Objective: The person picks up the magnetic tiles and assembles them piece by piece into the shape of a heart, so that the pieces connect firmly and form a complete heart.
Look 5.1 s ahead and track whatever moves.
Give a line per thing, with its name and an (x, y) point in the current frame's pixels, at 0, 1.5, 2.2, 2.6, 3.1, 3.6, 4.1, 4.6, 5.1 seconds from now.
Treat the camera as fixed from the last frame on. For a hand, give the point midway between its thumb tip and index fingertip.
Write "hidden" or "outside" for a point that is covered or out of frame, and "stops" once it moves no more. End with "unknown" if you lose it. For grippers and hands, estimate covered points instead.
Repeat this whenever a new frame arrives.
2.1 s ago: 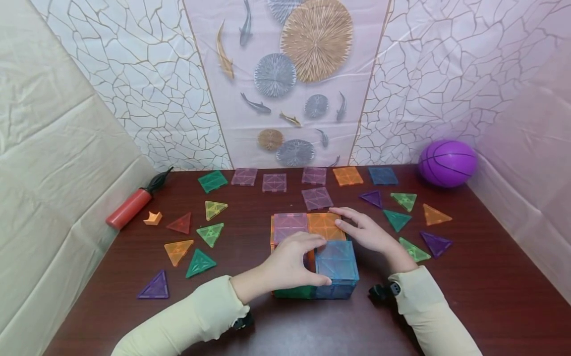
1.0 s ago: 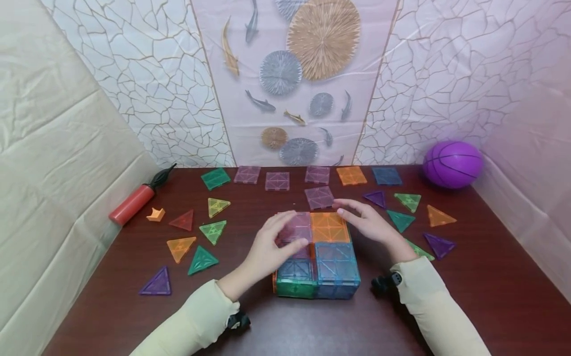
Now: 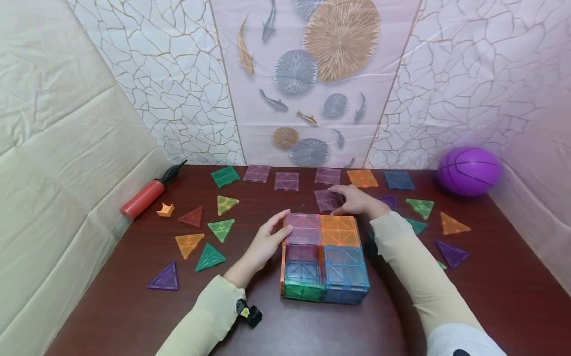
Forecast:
multicolored magnetic tile box: (324, 257) (324, 257) (324, 257) (324, 257) (323, 255) (326, 227) (329, 211) (332, 207) (332, 206)
pink square tile: (327, 201) (307, 254) (305, 263) (304, 263) (304, 261) (309, 230) (313, 211) (315, 206) (316, 206)
blue square tile: (346, 266) (346, 266) (346, 266) (346, 266) (344, 265) (345, 233) (347, 214) (348, 209) (349, 209)
left hand: (297, 217) (295, 216) (295, 216) (294, 229) (298, 242) (305, 215) (310, 197) (312, 193) (273, 217)
right hand: (334, 199) (312, 252) (308, 264) (332, 246) (361, 243) (365, 217) (366, 201) (369, 196) (398, 231)

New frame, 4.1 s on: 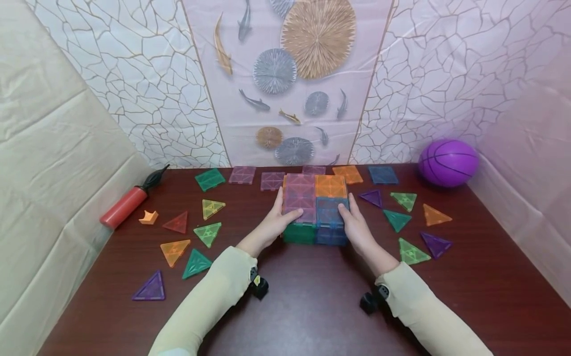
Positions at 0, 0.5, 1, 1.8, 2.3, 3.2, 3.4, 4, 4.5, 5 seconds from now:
dark green triangle tile: (196, 263) (196, 263) (196, 263) (198, 264) (200, 264) (225, 259) (245, 250) (279, 242) (290, 242) (293, 249)
light green triangle tile: (410, 252) (410, 252) (410, 252) (407, 251) (407, 251) (394, 258) (379, 257) (332, 236) (315, 238) (310, 259)
left hand: (296, 196) (298, 192) (259, 218) (213, 264) (211, 264) (236, 255) (255, 248) (292, 236) (303, 237) (307, 243)
right hand: (351, 197) (354, 192) (383, 225) (396, 250) (399, 251) (390, 253) (379, 251) (338, 228) (319, 230) (309, 243)

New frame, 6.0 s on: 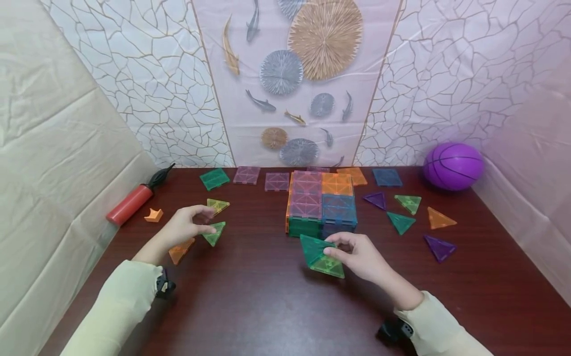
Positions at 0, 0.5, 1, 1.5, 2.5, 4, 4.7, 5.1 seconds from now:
dark green triangle tile: (313, 248) (316, 249) (316, 248) (312, 246) (304, 254) (303, 260) stops
light green triangle tile: (214, 233) (214, 231) (225, 233) (264, 245) (289, 258) (285, 263) stops
left hand: (223, 220) (223, 233) (232, 234) (269, 247) (294, 256) (249, 257) (173, 276) (170, 283)
right hand: (329, 247) (332, 247) (331, 245) (328, 244) (318, 251) (358, 249) (439, 239) (441, 244)

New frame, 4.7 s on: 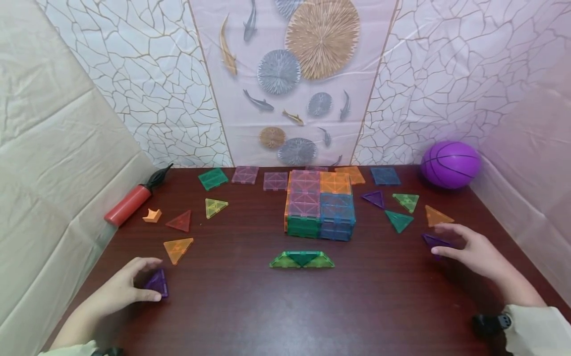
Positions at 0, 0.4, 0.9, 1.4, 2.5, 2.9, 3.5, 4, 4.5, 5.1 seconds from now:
purple triangle tile: (157, 284) (156, 284) (157, 283) (157, 283) (213, 232) (265, 231) (295, 243) (301, 248) (299, 257) (287, 251)
purple triangle tile: (435, 242) (436, 244) (437, 243) (440, 243) (394, 222) (357, 222) (326, 234) (321, 242) (319, 253) (307, 242)
left hand: (172, 276) (169, 283) (168, 281) (165, 285) (223, 234) (274, 232) (304, 245) (309, 247) (315, 248) (299, 242)
right hand: (436, 237) (438, 242) (433, 244) (435, 244) (392, 215) (356, 215) (324, 228) (318, 235) (319, 244) (389, 201)

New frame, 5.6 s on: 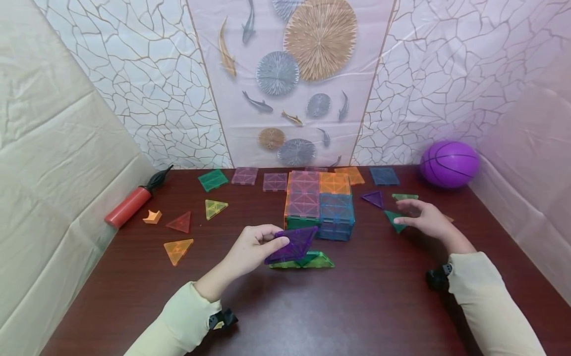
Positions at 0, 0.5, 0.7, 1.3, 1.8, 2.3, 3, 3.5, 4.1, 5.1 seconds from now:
purple triangle tile: (282, 250) (283, 250) (284, 250) (284, 249) (287, 247) (289, 247) (292, 254) (288, 262) (285, 293) (288, 293)
purple triangle tile: (302, 240) (302, 240) (303, 239) (304, 238) (306, 235) (309, 235) (313, 240) (311, 254) (304, 289) (306, 290)
dark green triangle tile: (396, 221) (397, 219) (397, 219) (403, 220) (385, 218) (348, 236) (333, 247) (329, 263) (320, 293) (325, 295)
left hand: (294, 240) (294, 240) (295, 240) (296, 239) (298, 237) (302, 237) (305, 241) (304, 255) (299, 288) (301, 290)
right hand: (399, 210) (397, 219) (396, 218) (399, 217) (384, 212) (348, 229) (336, 236) (334, 251) (328, 291) (382, 175)

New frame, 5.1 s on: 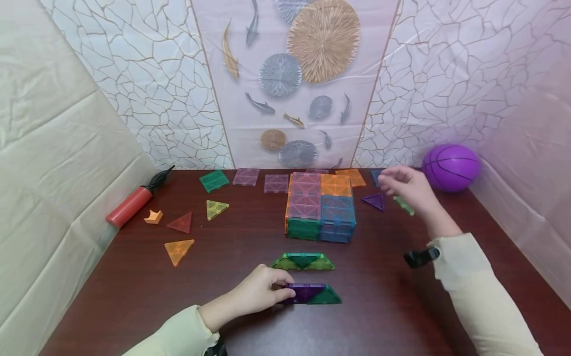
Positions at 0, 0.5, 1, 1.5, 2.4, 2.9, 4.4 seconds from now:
blue square tile: (376, 177) (376, 177) (381, 175) (381, 173) (390, 158) (371, 189) (339, 275)
right hand: (383, 178) (388, 174) (393, 175) (391, 177) (406, 166) (388, 207) (344, 279)

